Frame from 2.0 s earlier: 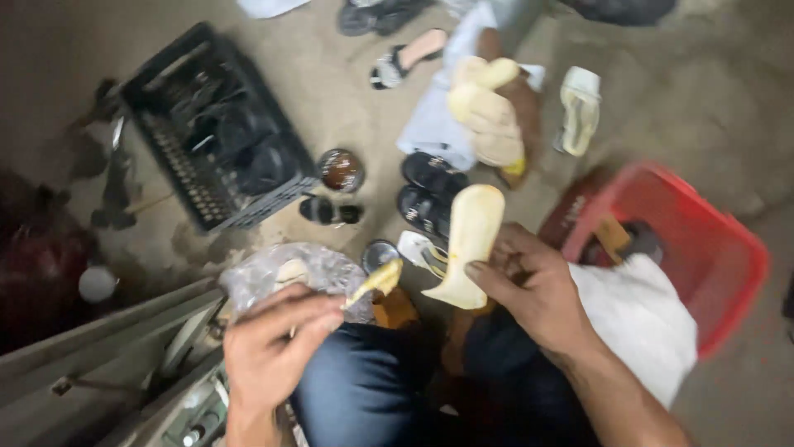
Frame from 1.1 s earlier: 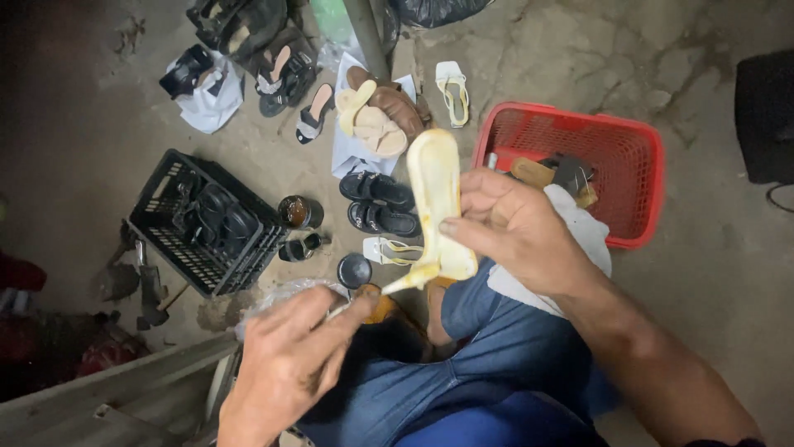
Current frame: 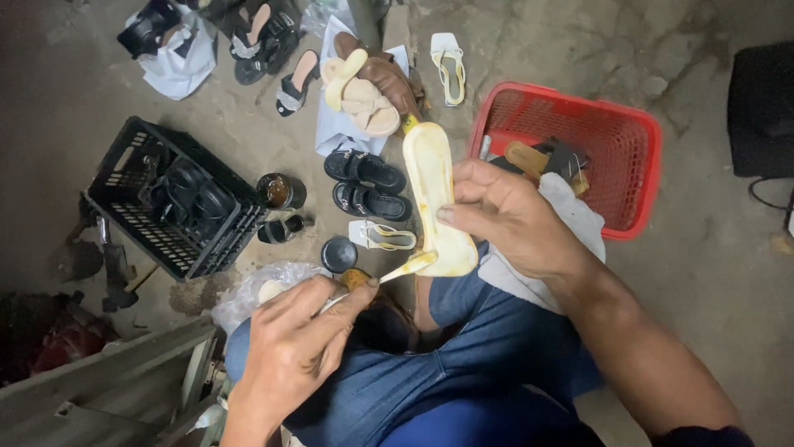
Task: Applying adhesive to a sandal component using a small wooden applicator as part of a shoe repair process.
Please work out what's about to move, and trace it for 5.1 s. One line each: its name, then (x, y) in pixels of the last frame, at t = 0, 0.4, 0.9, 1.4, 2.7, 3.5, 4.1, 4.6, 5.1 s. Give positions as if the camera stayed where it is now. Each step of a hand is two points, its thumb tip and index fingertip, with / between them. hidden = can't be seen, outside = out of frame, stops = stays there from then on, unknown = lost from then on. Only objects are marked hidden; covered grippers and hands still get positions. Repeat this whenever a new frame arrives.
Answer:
cream sandal insole: (435, 201) (424, 204) (401, 221) (403, 208) (399, 222) (408, 263) (409, 279) (411, 265) (415, 264)
small glue applicator brush: (387, 277) (388, 266) (370, 258) (382, 261) (380, 268) (299, 262) (334, 269) (369, 287) (370, 274)
left hand: (344, 300)/(372, 286) (353, 293)/(373, 277) (334, 288)/(353, 270) (349, 292)/(370, 271) (354, 307)/(370, 279) (268, 294)/(281, 276) (303, 306)/(322, 280) (343, 315)/(361, 295) (331, 308)/(363, 283)
right hand: (441, 216)/(425, 183) (452, 202)/(413, 209) (438, 245)/(423, 212) (435, 237)/(425, 202) (423, 263)/(417, 220) (437, 309)/(407, 251) (442, 329)/(411, 262) (422, 326)/(403, 258) (456, 287)/(425, 249)

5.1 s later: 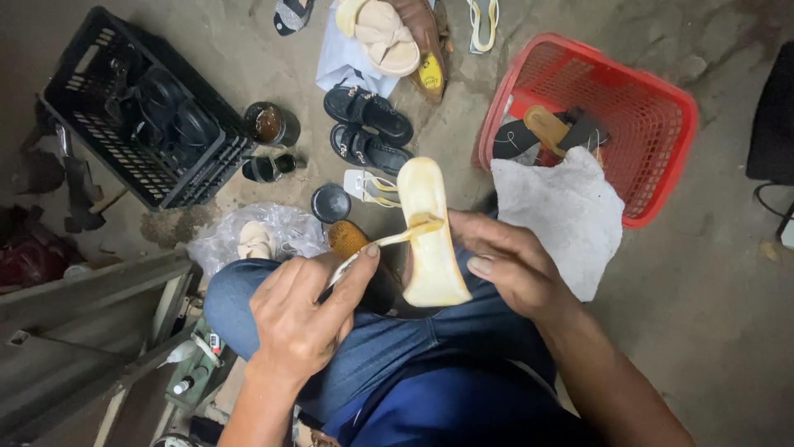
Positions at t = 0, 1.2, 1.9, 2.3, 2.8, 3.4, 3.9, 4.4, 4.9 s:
cream sandal insole: (428, 233) (433, 246) (436, 258) (444, 233) (375, 155) (384, 163) (376, 157) (359, 151) (316, 132)
small glue applicator brush: (382, 242) (377, 213) (379, 239) (223, 175) (241, 153) (270, 143) (265, 144) (269, 134) (256, 140)
left hand: (335, 278)/(373, 251) (357, 271)/(370, 229) (355, 248)/(369, 239) (209, 202)/(208, 193) (239, 168)/(242, 164) (270, 165)/(277, 167) (270, 157)/(273, 156) (261, 134)/(270, 133) (242, 149)/(257, 146)
right hand: (472, 265)/(441, 217) (440, 267)/(430, 217) (443, 283)/(427, 231) (456, 256)/(445, 219) (372, 174)/(371, 156) (390, 172)/(385, 161) (383, 166)/(376, 158) (364, 158)/(359, 150) (324, 141)/(321, 131)

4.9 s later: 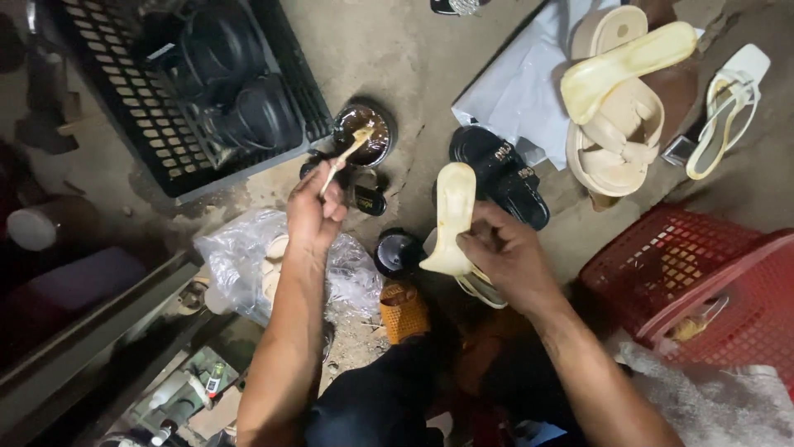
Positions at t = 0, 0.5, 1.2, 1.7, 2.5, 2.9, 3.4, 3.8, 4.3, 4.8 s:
cream sandal insole: (453, 220) (400, 278) outside outside outside outside outside outside outside outside
small glue applicator brush: (342, 158) (329, 338) outside outside outside outside outside outside outside outside
left hand: (322, 166)/(340, 163) (298, 383)/(291, 363) outside outside outside outside outside outside outside outside
right hand: (460, 240)/(462, 223) (415, 319)/(391, 276) outside outside outside outside outside outside outside outside

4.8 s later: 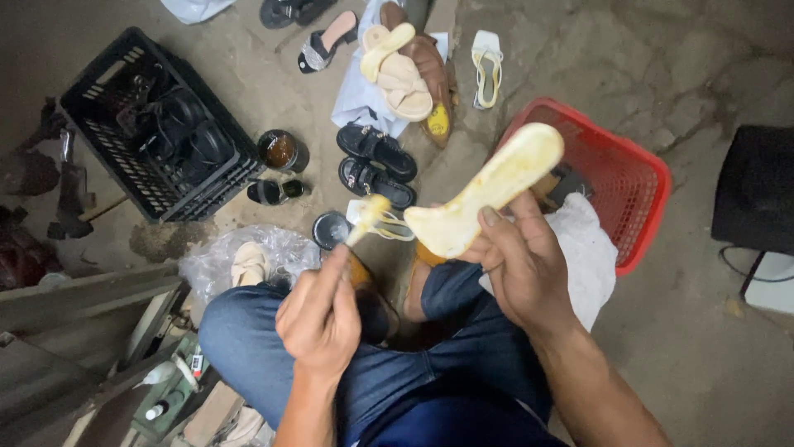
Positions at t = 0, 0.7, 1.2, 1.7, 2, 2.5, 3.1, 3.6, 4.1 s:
cream sandal insole: (486, 195) (466, 183) (466, 186) (460, 195) (457, 205) (442, 217) (415, 258) (420, 243) (416, 258)
small glue applicator brush: (356, 235) (415, 255) (419, 271) (419, 263) (411, 247) (396, 260) (387, 244) (355, 234) (397, 257)
left hand: (339, 271)/(340, 252) (372, 274)/(398, 260) (378, 289)/(399, 276) (388, 284)/(404, 269) (372, 274)/(391, 257) (367, 288)/(378, 271) (358, 277)/(370, 259) (339, 266)/(340, 249) (376, 288)/(379, 274)
right hand: (485, 212)/(472, 174) (469, 207)/(444, 177) (472, 207)/(449, 165) (465, 216)/(442, 194) (457, 222)/(439, 212) (446, 238)/(425, 217) (422, 275)/(403, 234) (430, 262)/(418, 235) (431, 295)/(419, 253)

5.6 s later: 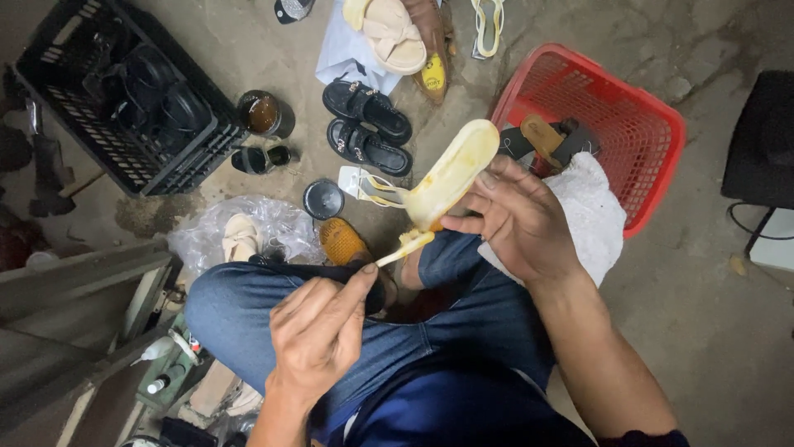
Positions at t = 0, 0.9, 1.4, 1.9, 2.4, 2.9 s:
small glue applicator brush: (388, 260) (388, 251) (372, 271) (395, 269) stops
left hand: (358, 286)/(367, 267) (354, 279)/(365, 262) (375, 315)/(358, 272) (372, 291)/(381, 273) (372, 275)/(386, 258) (364, 285)/(383, 270)
right hand: (482, 179)/(473, 167) (484, 164)/(474, 157) (485, 163)/(472, 150) (475, 177)/(461, 167) (472, 174)/(469, 166) (482, 170)/(469, 156)

